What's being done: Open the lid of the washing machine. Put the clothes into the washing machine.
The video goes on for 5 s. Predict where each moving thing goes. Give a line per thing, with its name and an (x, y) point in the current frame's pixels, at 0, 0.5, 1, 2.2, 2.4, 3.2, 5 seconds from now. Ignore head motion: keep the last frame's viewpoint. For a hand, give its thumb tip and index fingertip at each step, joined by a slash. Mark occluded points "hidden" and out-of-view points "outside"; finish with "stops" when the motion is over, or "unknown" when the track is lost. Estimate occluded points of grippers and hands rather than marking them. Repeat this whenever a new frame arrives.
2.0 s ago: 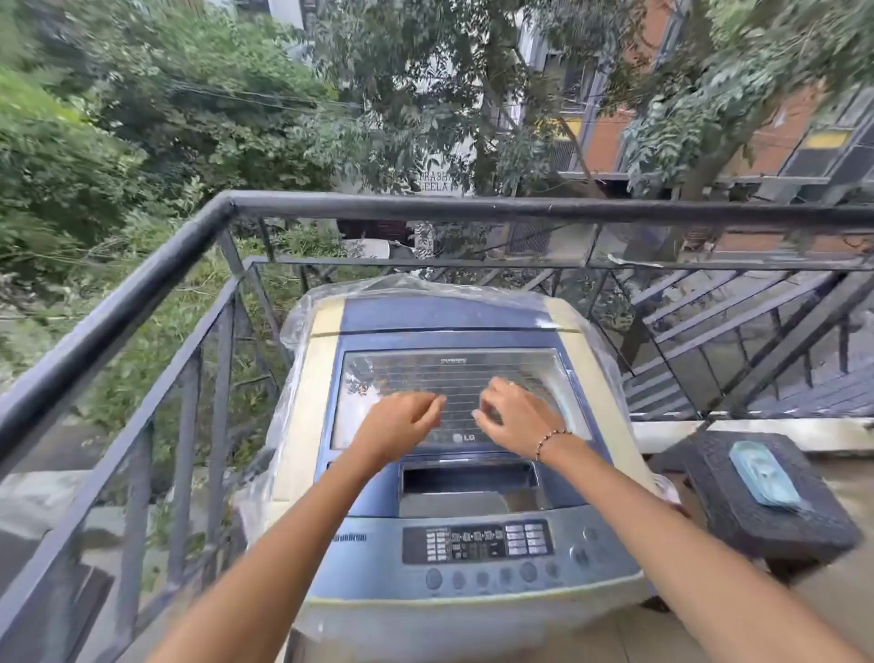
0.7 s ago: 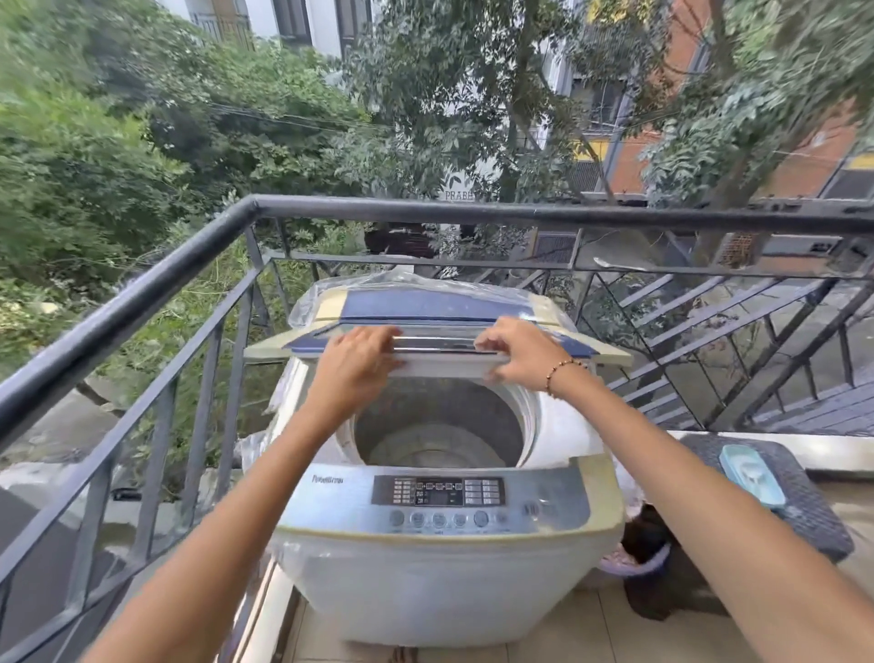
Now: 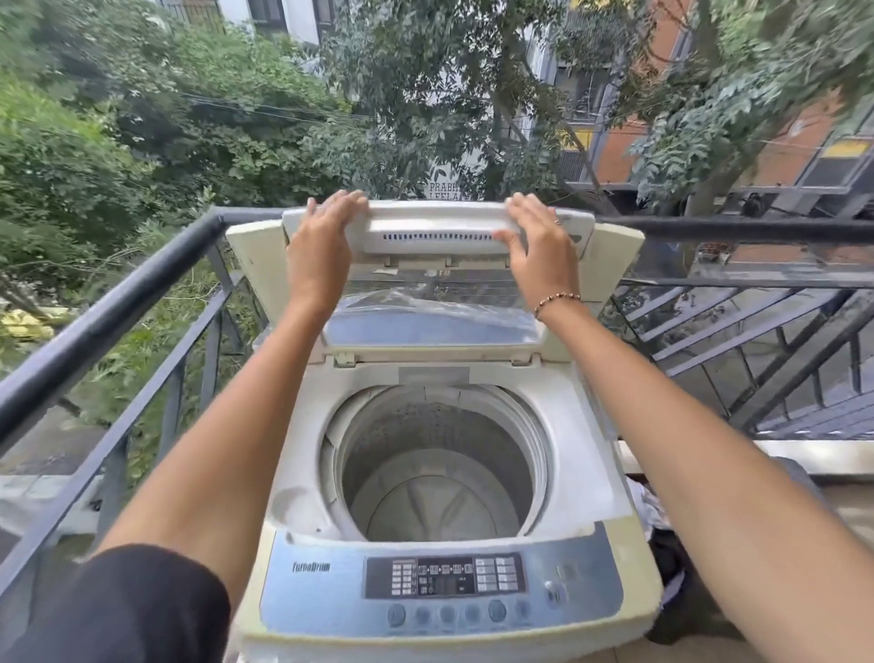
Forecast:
washing machine lid: (434, 280) (436, 279) (435, 278) (429, 278) (424, 276) (396, 278) (396, 278)
smooth white garment: (647, 506) (647, 506) (647, 506) (647, 506) (647, 506) (647, 506) (627, 419)
left hand: (345, 213)/(356, 197) (365, 186)/(366, 169) (362, 180)/(367, 166) (364, 207)/(366, 167) (376, 213)/(365, 163) (686, 388)/(680, 373) (699, 362)/(684, 359)
right hand: (499, 232)/(508, 201) (489, 193)/(497, 173) (487, 188)/(495, 170) (518, 219)/(525, 174) (533, 230)/(542, 187) (696, 412)/(685, 399) (648, 448)/(632, 454)

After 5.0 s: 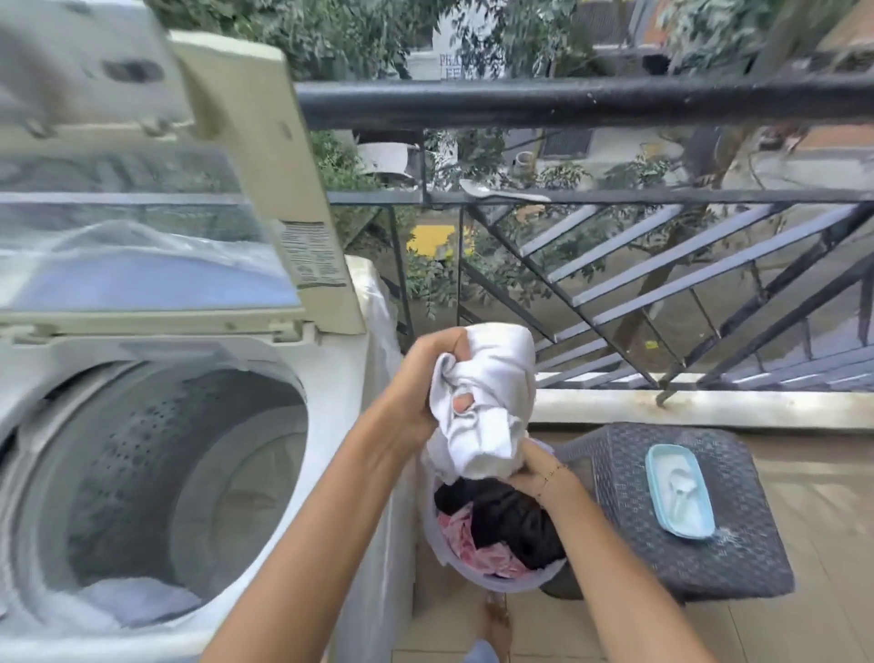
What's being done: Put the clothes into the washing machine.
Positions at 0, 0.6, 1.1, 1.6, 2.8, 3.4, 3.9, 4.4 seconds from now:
smooth white garment: (483, 399) (294, 366) (263, 518) (263, 518) hidden hidden hidden hidden
plain black garment: (505, 517) (505, 517) (505, 517) (505, 517) (512, 476) (493, 502) (496, 491) (493, 524)
left hand: (478, 366)/(482, 351) (210, 360)/(185, 321) (140, 430)/(155, 419) (463, 403)/(476, 399) (510, 482)/(508, 502) (468, 523)/(466, 517) (467, 489)/(457, 485) (493, 477)/(497, 489)
right hand: (502, 441)/(489, 442) (263, 363)/(222, 373) (204, 434)/(210, 412) (495, 430)/(488, 433) (505, 514)/(501, 506) (512, 508)/(517, 473) (483, 511)/(492, 519) (509, 488)/(514, 480)

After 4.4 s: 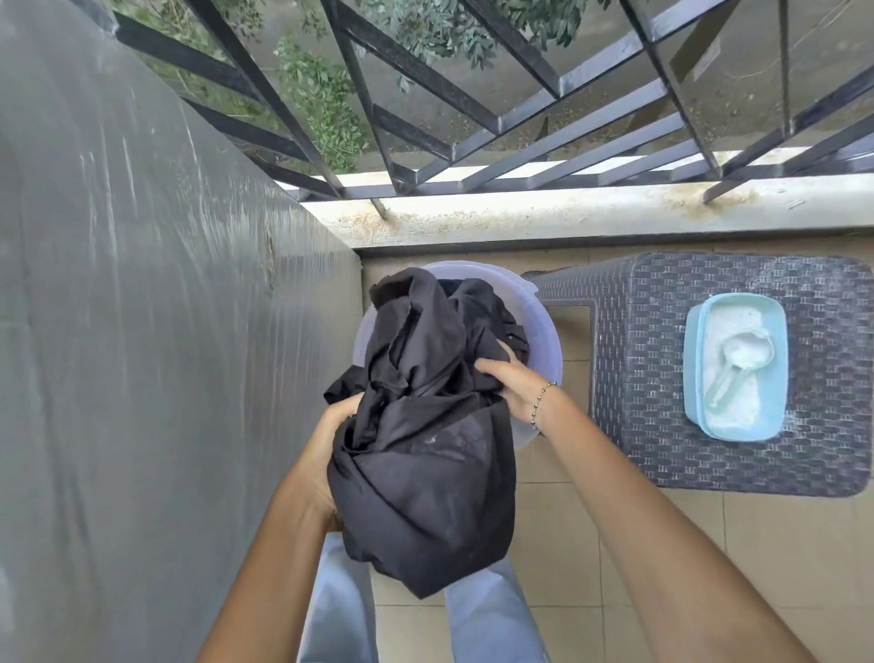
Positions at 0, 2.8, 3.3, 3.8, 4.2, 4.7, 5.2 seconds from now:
plain black garment: (423, 431) outside outside outside stops
pink patterned garment: (416, 426) (416, 426) (416, 426) (416, 426) (416, 426) (416, 426) (430, 370)

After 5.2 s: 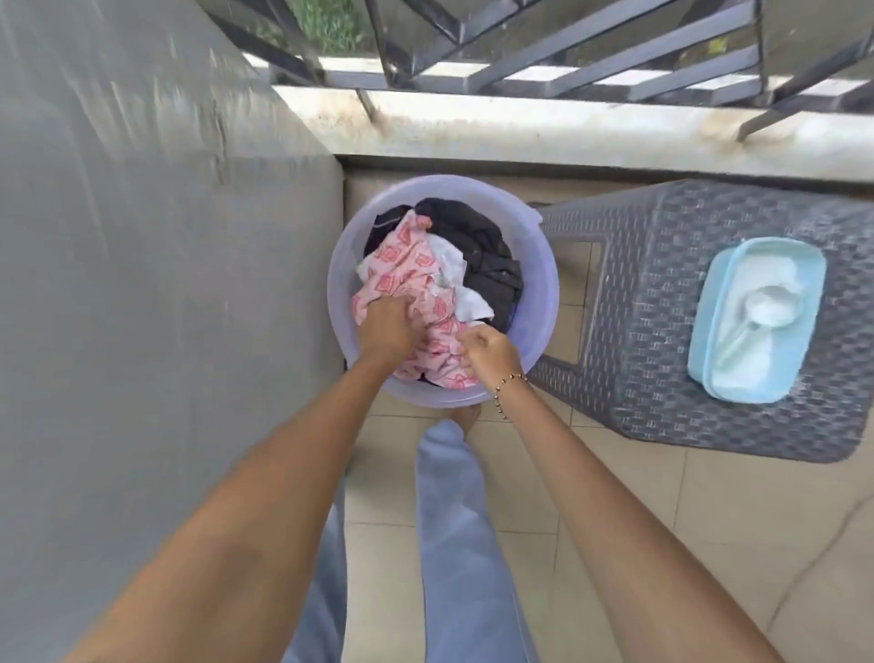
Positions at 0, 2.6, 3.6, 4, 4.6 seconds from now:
pink patterned garment: (414, 301) (408, 334) (276, 138) hidden outside
left hand: (418, 317)/(410, 318) (381, 341)/(388, 335) unknown
right hand: (462, 336)/(452, 345) (455, 281)/(450, 283) unknown

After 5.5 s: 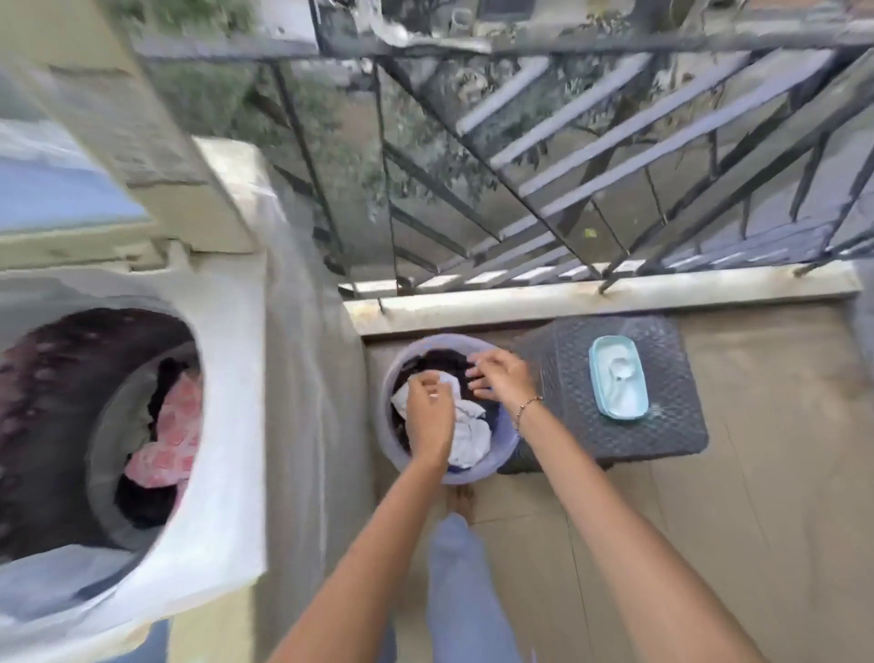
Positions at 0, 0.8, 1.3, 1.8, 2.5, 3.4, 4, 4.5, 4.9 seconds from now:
white terry towel: (457, 421) (433, 415) (434, 407) (427, 419) (419, 417) (408, 409) (428, 403) (418, 407) (429, 354)
left hand: (444, 385)/(441, 381) (436, 404)/(438, 408) (429, 396)/(430, 404) (414, 390)/(412, 395) (417, 365)/(427, 374) (419, 375)/(437, 372) (430, 373)/(406, 377) (415, 376)/(418, 380) unknown
right hand: (481, 366)/(470, 365) (462, 408)/(463, 399) (445, 414)/(438, 410) (438, 401)/(439, 397) (439, 406)/(434, 403) (424, 430)/(429, 378) (464, 404)/(462, 390) (448, 395)/(455, 360) (470, 339)/(452, 327)

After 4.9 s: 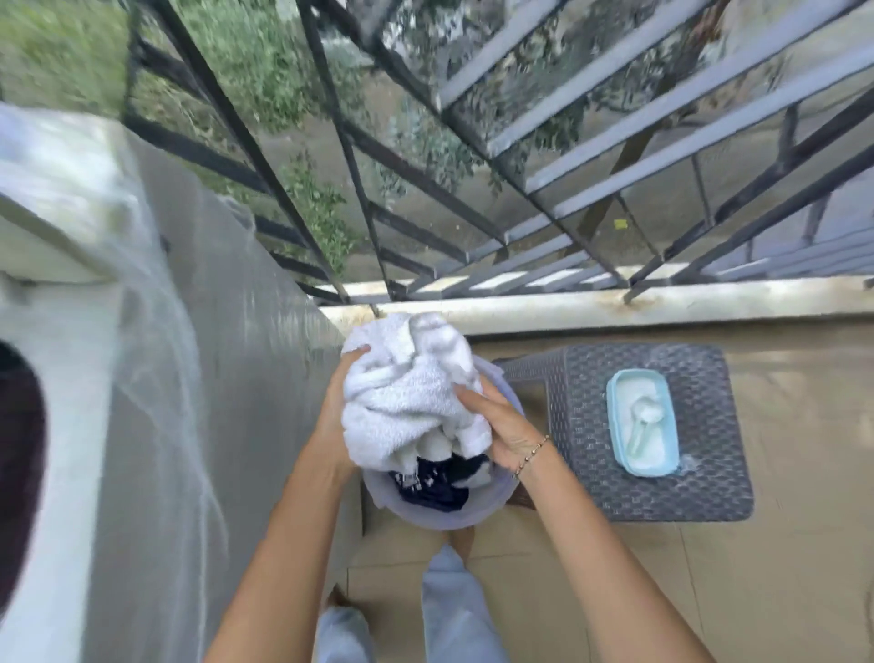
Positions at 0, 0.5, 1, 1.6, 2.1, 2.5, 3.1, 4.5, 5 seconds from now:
white terry towel: (412, 390) (316, 358) outside (48, 539) (48, 539) hidden hidden hidden hidden
dark garment with white seams: (430, 478) (430, 478) (430, 478) (430, 478) (430, 478) (430, 478) (422, 426) (407, 447) (399, 456)
right hand: (446, 394)/(431, 370) (228, 411)/(273, 315) outside outside (331, 378)/(304, 372) (473, 434)/(463, 429) (445, 465)/(439, 449) (431, 440)/(438, 433) (437, 433)/(431, 426)

